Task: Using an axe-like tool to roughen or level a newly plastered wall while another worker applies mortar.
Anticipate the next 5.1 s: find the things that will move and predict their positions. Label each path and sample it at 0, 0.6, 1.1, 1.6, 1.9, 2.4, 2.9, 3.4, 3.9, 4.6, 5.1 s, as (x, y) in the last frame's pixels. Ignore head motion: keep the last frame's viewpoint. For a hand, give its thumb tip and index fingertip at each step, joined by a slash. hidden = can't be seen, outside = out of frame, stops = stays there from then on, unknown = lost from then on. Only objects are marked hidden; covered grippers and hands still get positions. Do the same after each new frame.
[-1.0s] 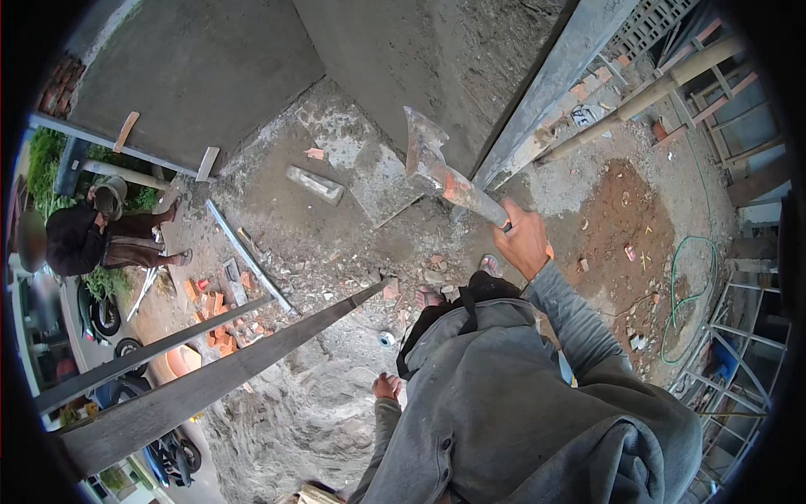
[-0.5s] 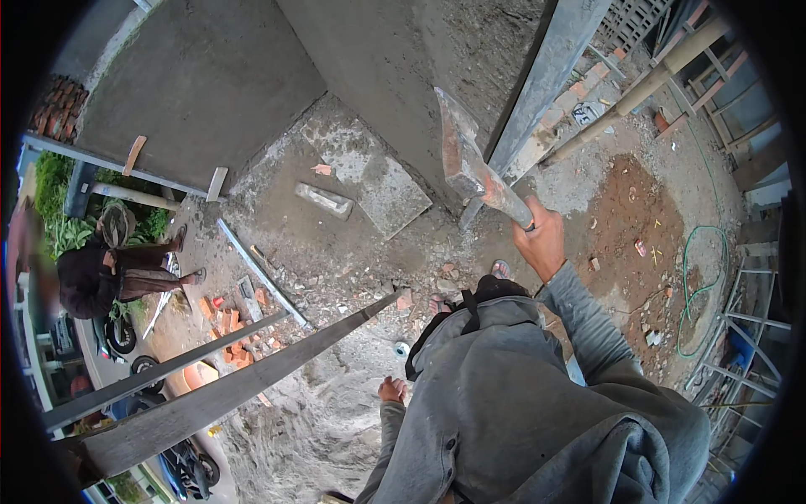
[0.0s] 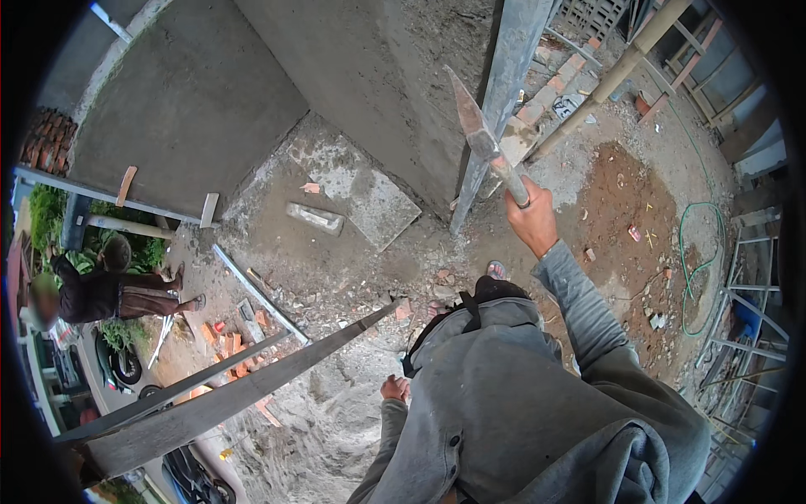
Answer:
hatchet with a wooden handle: (491, 151) (473, 134) (478, 140) (453, 148) (518, 105) (394, 185) (386, 186) (392, 158) (389, 127) (376, 173) (454, 186)
left hand: (385, 376)/(388, 378) (393, 373)/(398, 375) (394, 375)/(401, 377) (403, 380)/(406, 382) (408, 388)/(412, 389) (444, 322)/(427, 304) (483, 231)/(468, 216) (470, 235)/(456, 224) (466, 234)/(455, 223) (473, 247)/(459, 237) (469, 267)/(460, 266)
right hand: (509, 194)/(514, 191) (505, 185)/(509, 184) (506, 196)/(513, 197) (477, 198)/(487, 197) (471, 150)/(478, 155) (426, 239)/(435, 236) (426, 219)/(433, 198) (435, 204)/(441, 190) (427, 184)/(435, 169) (423, 217)/(424, 207) (468, 218)/(478, 224)

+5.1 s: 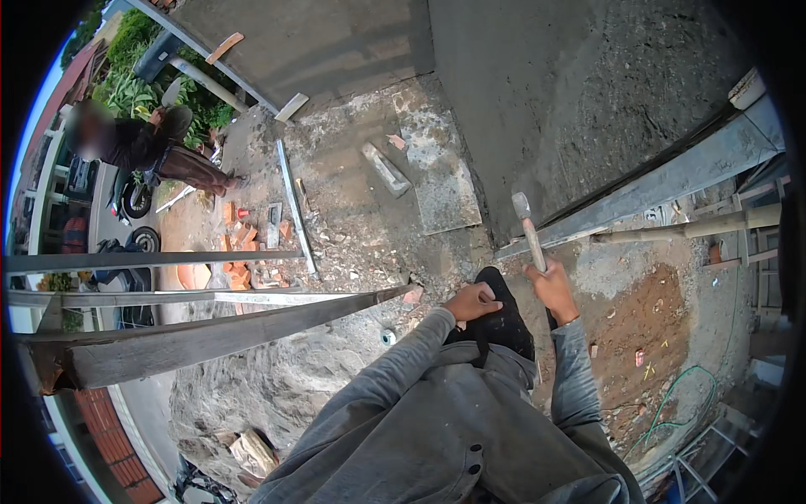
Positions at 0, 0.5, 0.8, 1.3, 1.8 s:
left hand: (497, 304)/(490, 298) (400, 238)/(402, 240) (418, 169)/(420, 172) (425, 150)/(425, 152) (421, 107)/(422, 111)
right hand: (525, 267)/(529, 277) (529, 312)/(530, 314) (534, 252)/(536, 255) (452, 186)/(457, 193) (376, 190)/(373, 200)

